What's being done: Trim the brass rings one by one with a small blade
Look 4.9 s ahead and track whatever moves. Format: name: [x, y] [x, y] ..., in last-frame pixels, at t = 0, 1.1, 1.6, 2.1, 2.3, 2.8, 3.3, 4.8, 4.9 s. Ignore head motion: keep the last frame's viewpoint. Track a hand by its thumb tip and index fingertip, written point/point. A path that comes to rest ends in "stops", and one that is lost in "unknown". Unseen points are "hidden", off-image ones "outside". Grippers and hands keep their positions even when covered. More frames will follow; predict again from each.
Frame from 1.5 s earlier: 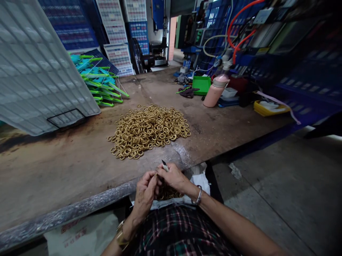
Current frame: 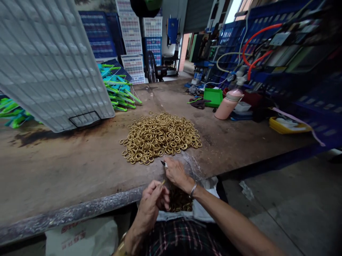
small blade with white-wrapped handle: [164, 164] [176, 160] [175, 165] [175, 169] [168, 176] [168, 175] [169, 177] [169, 165] [169, 165]
brass ring: hidden [167, 168] [167, 173] [165, 172] [165, 173] [165, 174] [164, 175] hidden hidden
left hand: [163, 185]/[164, 191] [164, 173]/[167, 166] [168, 173]/[168, 176] [165, 173]/[165, 179] [164, 172]/[164, 177] [163, 173]/[163, 179] [164, 176]/[162, 182] [160, 169]/[161, 172] [161, 170]/[162, 173]
right hand: [168, 166]/[164, 163] [169, 164]/[168, 163] [167, 168]/[169, 172] [169, 169]/[167, 173] [171, 178]/[166, 178] [173, 178]/[166, 175] [169, 179]/[165, 180] [163, 165]/[165, 174] [163, 166]/[165, 175]

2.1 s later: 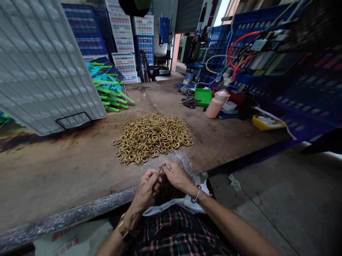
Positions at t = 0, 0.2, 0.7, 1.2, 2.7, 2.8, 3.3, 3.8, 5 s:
small blade with white-wrapped handle: [168, 167] [162, 175] [162, 174] [162, 176] [162, 164] [162, 164] [160, 172] [158, 174] [162, 157]
left hand: [158, 172]/[159, 177] [158, 171]/[158, 176] [156, 172]/[157, 177] [157, 175]/[156, 181] [153, 168]/[155, 171] [154, 170]/[156, 172] [154, 170]/[155, 176] [154, 171]/[154, 177] [146, 168]/[145, 171]
right hand: [162, 168]/[161, 172] [165, 176]/[160, 176] [166, 177]/[160, 174] [163, 178]/[159, 179] [156, 164]/[158, 173] [156, 165]/[159, 174] [161, 173]/[158, 175] [161, 176]/[157, 176] [159, 156]/[157, 160]

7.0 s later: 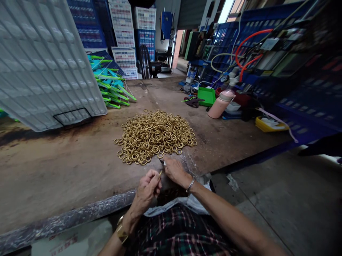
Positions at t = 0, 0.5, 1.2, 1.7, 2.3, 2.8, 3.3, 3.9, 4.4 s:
small blade with white-wrapped handle: [163, 163] [163, 156] [171, 160] [168, 164] [164, 173] [163, 171] [158, 154] [167, 156] [169, 161]
brass ring: hidden hidden hidden hidden hidden hidden hidden [162, 154] [160, 163]
left hand: [158, 173]/[158, 180] [153, 172]/[153, 171] [161, 171]/[161, 169] [163, 171]/[162, 178] [160, 171]/[160, 178] [162, 173]/[161, 181] [154, 169]/[156, 175] [153, 169]/[153, 173] [160, 162]/[159, 165]
right hand: [167, 166]/[163, 163] [162, 158]/[162, 155] [163, 166]/[166, 166] [161, 167]/[165, 172] [167, 176]/[163, 177] [168, 172]/[164, 170] [159, 156]/[156, 150] [162, 155]/[162, 158] [163, 162]/[164, 167]

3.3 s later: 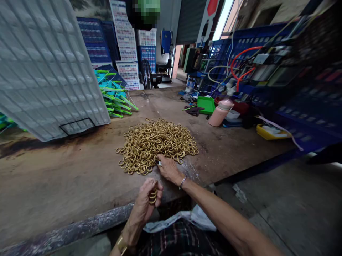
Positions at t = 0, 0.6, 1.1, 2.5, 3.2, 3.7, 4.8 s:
small blade with white-wrapped handle: [159, 164] [169, 165] [170, 171] [168, 167] [168, 166] [166, 169] [166, 170]
brass ring: hidden [163, 163] [162, 173] [160, 173] hidden hidden hidden
brass ring: hidden hidden hidden hidden [161, 172] [162, 183] [158, 177]
left hand: [155, 180]/[157, 185] [155, 180]/[155, 184] [161, 172]/[161, 175] [160, 174]/[160, 179] [156, 174]/[155, 168] [159, 181]/[161, 176] [158, 176]/[157, 181]
right hand: [160, 165]/[157, 160] [164, 164]/[163, 168] [164, 172]/[165, 178] [161, 170]/[162, 174] [162, 169]/[162, 173] [160, 178]/[163, 179] [161, 171]/[159, 174]

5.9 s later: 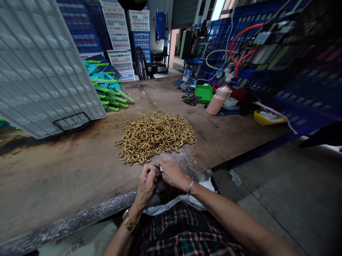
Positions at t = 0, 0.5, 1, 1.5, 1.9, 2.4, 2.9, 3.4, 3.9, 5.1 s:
small blade with white-wrapped handle: [160, 169] [161, 160] [162, 164] [163, 164] [163, 162] [165, 161] [161, 172] [161, 173] [159, 155] [176, 175]
handful of brass rings: hidden [149, 181] [149, 182] [149, 181] [150, 180] [151, 183] [151, 181] [151, 182] [163, 207] hidden
left hand: [155, 167]/[155, 172] [152, 167]/[151, 171] [152, 167]/[150, 172] [151, 166]/[149, 170] [157, 167]/[154, 166] [157, 171]/[156, 169] [156, 169]/[152, 169] [156, 170]/[152, 170] [166, 200]/[163, 200] [164, 187]/[165, 187]
right hand: [164, 172]/[159, 168] [158, 161]/[156, 165] [158, 164]/[156, 168] [157, 164]/[155, 163] [157, 164]/[155, 165] [159, 162]/[159, 168] [165, 174]/[159, 172] [164, 173]/[159, 170] [162, 157]/[158, 152] [171, 175]/[170, 179]

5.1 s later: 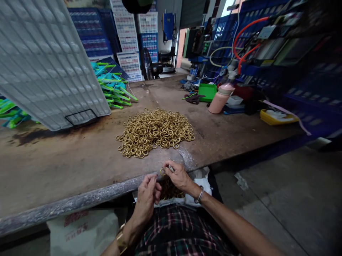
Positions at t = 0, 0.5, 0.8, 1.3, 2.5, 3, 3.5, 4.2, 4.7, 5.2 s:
small blade with white-wrapped handle: [170, 169] [168, 173] [169, 171] [167, 178] [174, 147] hidden hidden [172, 161] [166, 169] [168, 160]
right hand: [165, 168]/[164, 171] [161, 171]/[165, 178] [163, 170]/[163, 176] [169, 179]/[164, 179] [176, 149]/[177, 143] unknown

